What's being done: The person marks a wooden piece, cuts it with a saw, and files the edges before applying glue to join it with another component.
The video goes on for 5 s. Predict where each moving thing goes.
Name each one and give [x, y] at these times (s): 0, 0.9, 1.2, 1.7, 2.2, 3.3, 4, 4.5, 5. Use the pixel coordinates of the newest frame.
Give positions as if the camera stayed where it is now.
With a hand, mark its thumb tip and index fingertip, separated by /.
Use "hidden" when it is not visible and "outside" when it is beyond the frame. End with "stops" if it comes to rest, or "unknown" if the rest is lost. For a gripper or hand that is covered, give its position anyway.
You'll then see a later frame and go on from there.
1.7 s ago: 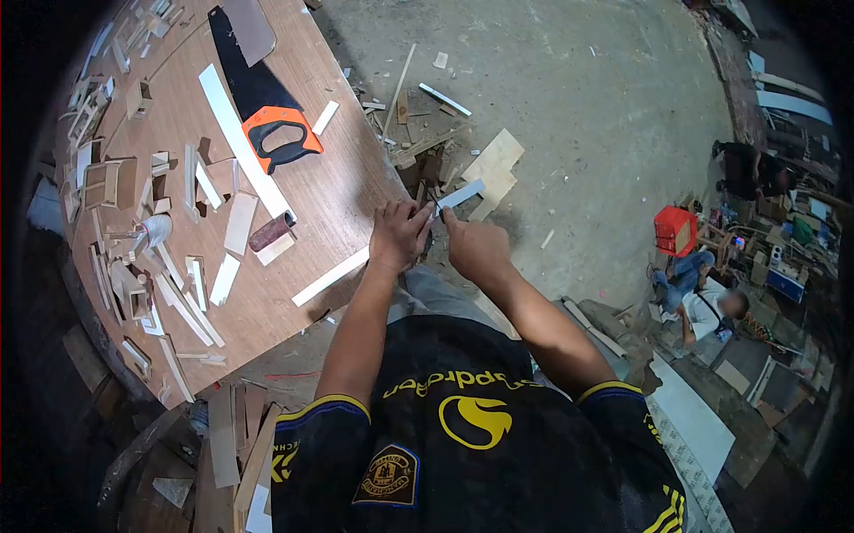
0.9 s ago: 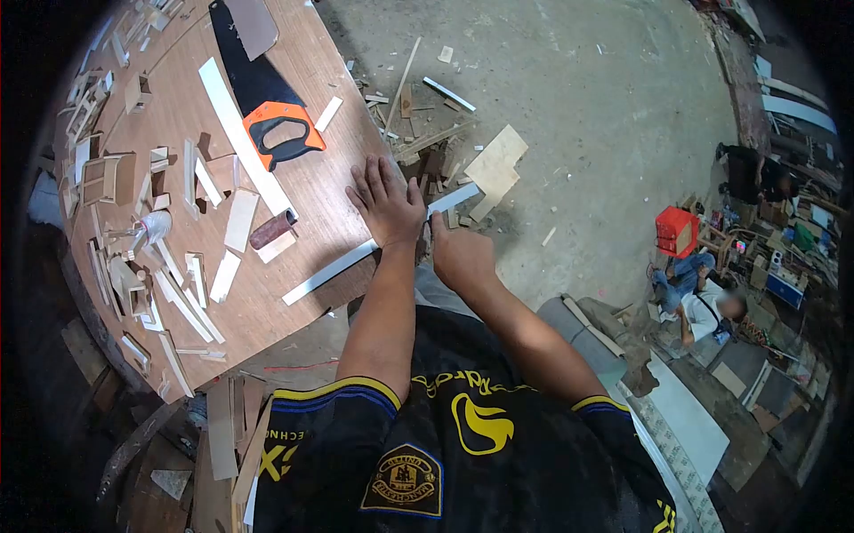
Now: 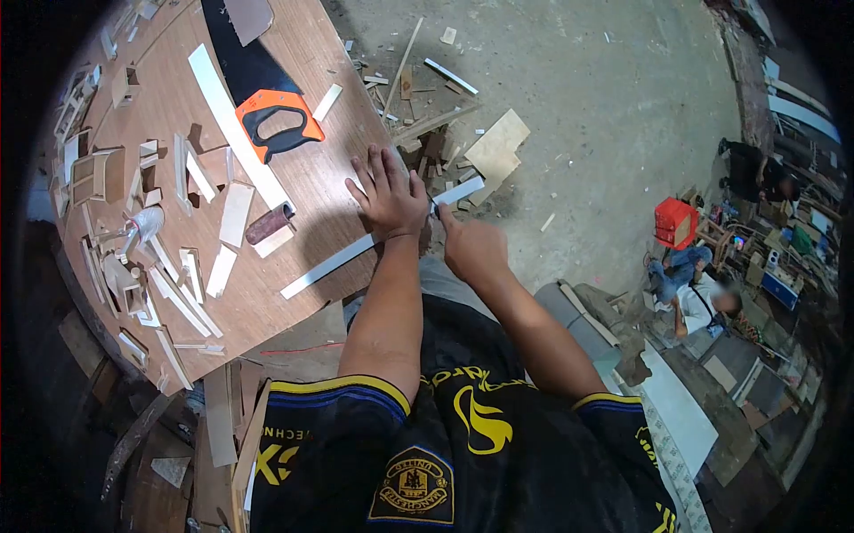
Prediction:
long pale wooden strip: [383, 235] [382, 234] [378, 236] [379, 234] [380, 235] [385, 233] [443, 255] [463, 330] [368, 367]
thin hacksaw blade with wrapped handle: [432, 207] [430, 194] [425, 200] [426, 199] [428, 204] [432, 211] [493, 244] [489, 308] [410, 396]
left hand: [411, 173]/[385, 147] [414, 176]/[390, 151] [405, 175]/[381, 152] [399, 175]/[381, 146] [399, 175]/[384, 147] [399, 176]/[382, 148] [462, 252]/[451, 239] [495, 328]/[472, 327] [383, 373]/[370, 361]
right hand: [456, 236]/[446, 205] [449, 257]/[444, 219] [446, 254]/[440, 218] [440, 237]/[434, 209] [447, 242]/[440, 218] [447, 257]/[440, 223] [520, 309]/[518, 269] [544, 358]/[550, 350] [508, 421]/[498, 424]

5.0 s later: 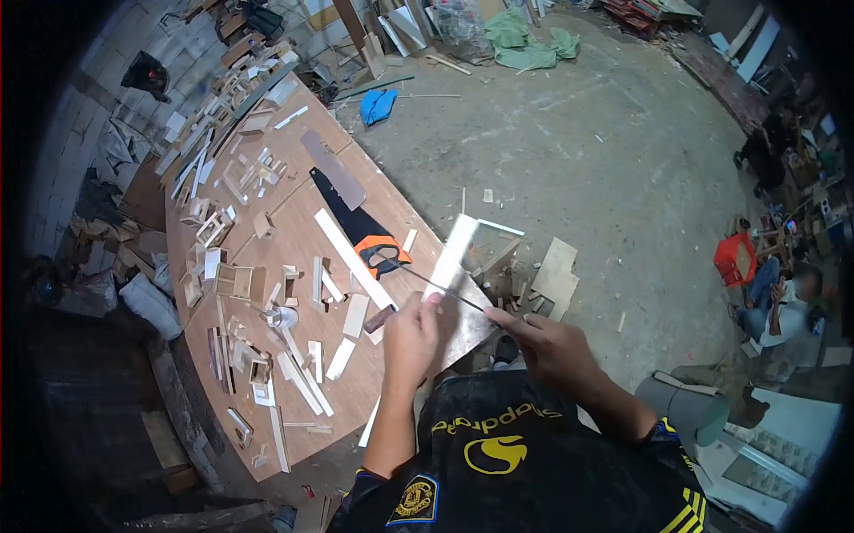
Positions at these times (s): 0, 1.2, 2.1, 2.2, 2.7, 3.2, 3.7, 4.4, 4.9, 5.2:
long pale wooden strip: [428, 304] [316, 343] [323, 334] [329, 329] [399, 330] [426, 319] [416, 316] [360, 345] [336, 349] [339, 341]
thin hacksaw blade with wrapped handle: [440, 286] [310, 344] [335, 333] [343, 331] [405, 299] [432, 289] [381, 290] [329, 319] [328, 336] [348, 325]
left hand: [433, 296]/[432, 312] [317, 342]/[322, 349] [324, 325]/[327, 335] [330, 322]/[332, 332] [407, 312]/[400, 326] [435, 300]/[434, 316] [426, 310]/[424, 303] [375, 340]/[377, 328] [340, 344]/[340, 347] [354, 323]/[351, 326]
right hand: [522, 337]/[496, 310] [383, 407]/[354, 377] [413, 386]/[386, 359] [423, 379]/[395, 353] [473, 340]/[440, 311] [488, 314]/[462, 294] [488, 310]/[462, 290] [442, 345]/[407, 326] [386, 368]/[349, 342] [383, 360]/[366, 326]

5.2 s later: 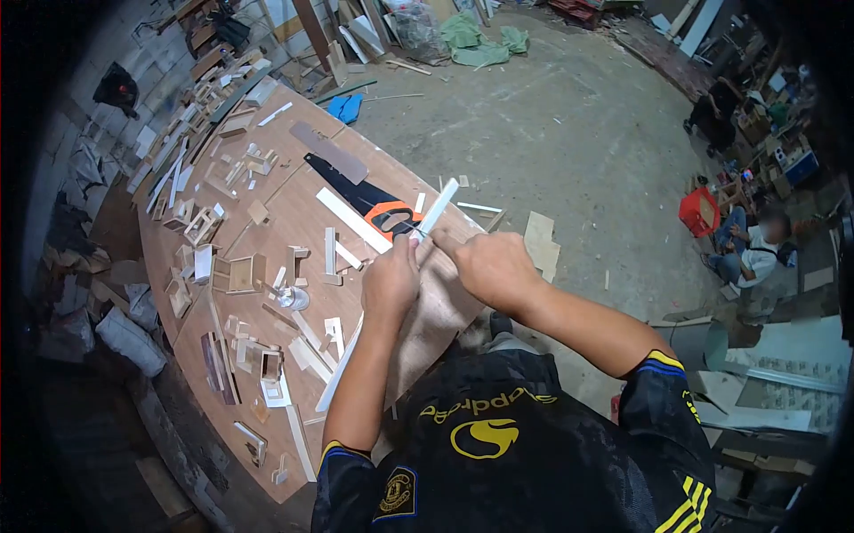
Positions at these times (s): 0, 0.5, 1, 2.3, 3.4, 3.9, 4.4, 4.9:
long pale wooden strip: [395, 269] [417, 286] [422, 301] [410, 277] [476, 212] [495, 194] [506, 204] [461, 242]
thin hacksaw blade with wrapped handle: [420, 232] [450, 242] [446, 253] [475, 242] [497, 190] [512, 185] [505, 204] [463, 231]
left hand: [414, 244]/[405, 254] [444, 251]/[434, 261] [450, 265]/[440, 271] [444, 240]/[433, 246] [489, 197]/[475, 190] [512, 184]/[502, 188] [506, 192]/[513, 207] [460, 233]/[469, 249]
right hand: [462, 259]/[438, 231] [488, 267]/[479, 256] [483, 274]/[481, 270] [517, 267]/[509, 262] [576, 214]/[564, 195] [588, 212]/[575, 189] [586, 218]/[570, 201] [559, 225]/[540, 218]

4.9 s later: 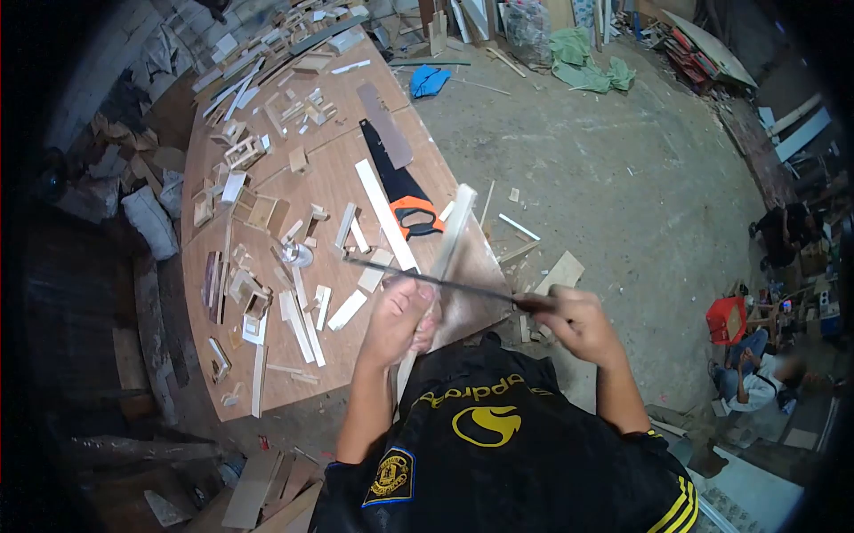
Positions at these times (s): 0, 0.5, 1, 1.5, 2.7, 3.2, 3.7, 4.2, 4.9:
long pale wooden strip: [430, 296] [432, 318] [409, 307] [458, 307] [481, 294] stops
thin hacksaw blade with wrapped handle: [440, 282] [396, 290] [432, 292] [486, 305] [511, 282] [511, 284] [513, 282] stops
left hand: [431, 288]/[436, 304] [436, 304]/[441, 321] [425, 306]/[417, 292] [479, 303]/[476, 300] [497, 289]/[501, 285] stops
right hand: [539, 317]/[524, 301] [509, 340]/[489, 323] [468, 345]/[453, 310] [495, 333]/[497, 310] [525, 316]/[520, 288] [528, 321]/[522, 293] [529, 321]/[524, 292] [529, 313]/[521, 285] [536, 312]/[528, 291]

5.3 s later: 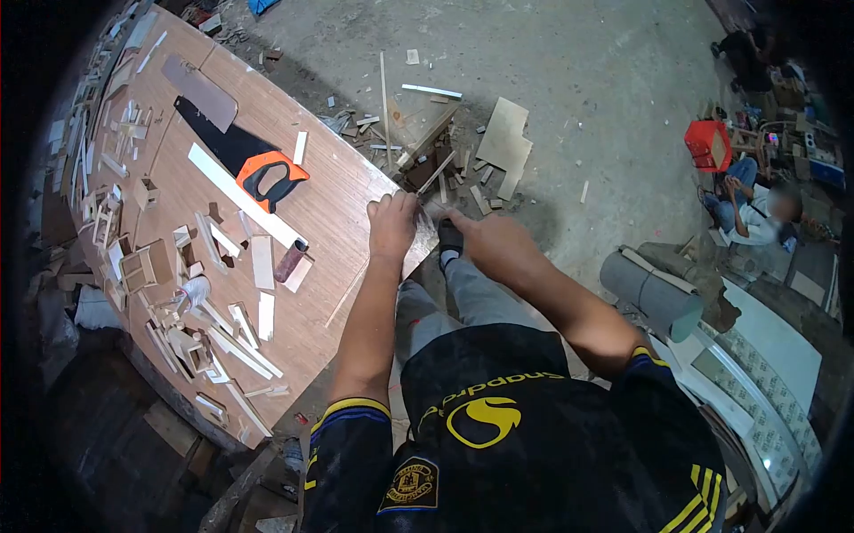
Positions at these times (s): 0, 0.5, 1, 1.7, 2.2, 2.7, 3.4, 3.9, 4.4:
thin hacksaw blade with wrapped handle: [430, 204] [420, 201] [418, 205] [416, 195] [420, 195] [424, 197] [414, 195] stops
left hand: [411, 210]/[414, 201] [410, 210]/[415, 197] [410, 210]/[414, 200] [409, 206]/[411, 197] [415, 214]/[418, 201] [418, 206]/[410, 199] [394, 180]/[370, 165] stops
right hand: [476, 238]/[452, 211] [452, 225]/[436, 206] [449, 227]/[453, 222] [438, 214]/[427, 198] [445, 217]/[441, 210] [454, 221]/[437, 197] [431, 209]/[429, 193] [433, 206]/[434, 194] [431, 209]/[427, 198]

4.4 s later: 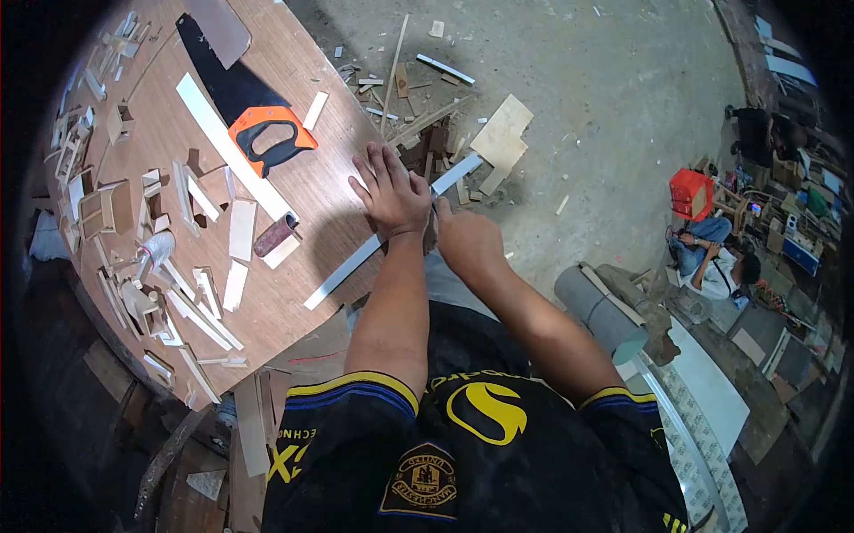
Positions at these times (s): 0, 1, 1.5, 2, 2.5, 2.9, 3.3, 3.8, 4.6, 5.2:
long pale wooden strip: [392, 229] [388, 230] [398, 232] [414, 253] [279, 367] [245, 394] [226, 423] [223, 397] [303, 427] [503, 442]
thin hacksaw blade with wrapped handle: [432, 193] [435, 191] [435, 192] [458, 219] [254, 280] [239, 365] [234, 389] [348, 175] stops
left hand: [410, 177]/[384, 145] [409, 175]/[387, 146] [420, 195]/[413, 180] [451, 244]/[439, 226] [290, 359]/[289, 343] [243, 390]/[243, 375] [222, 414]/[217, 401] [224, 392]/[225, 372] [319, 446]/[323, 431] [526, 452]/[516, 437]
right hand: [448, 220]/[443, 203] [453, 208]/[450, 198] [469, 230]/[457, 202] [496, 287]/[503, 250] [374, 380]/[351, 362] [303, 409]/[273, 409] [271, 427]/[248, 420] [361, 298]/[365, 264] [326, 415]/[327, 386] [560, 414]/[518, 410]

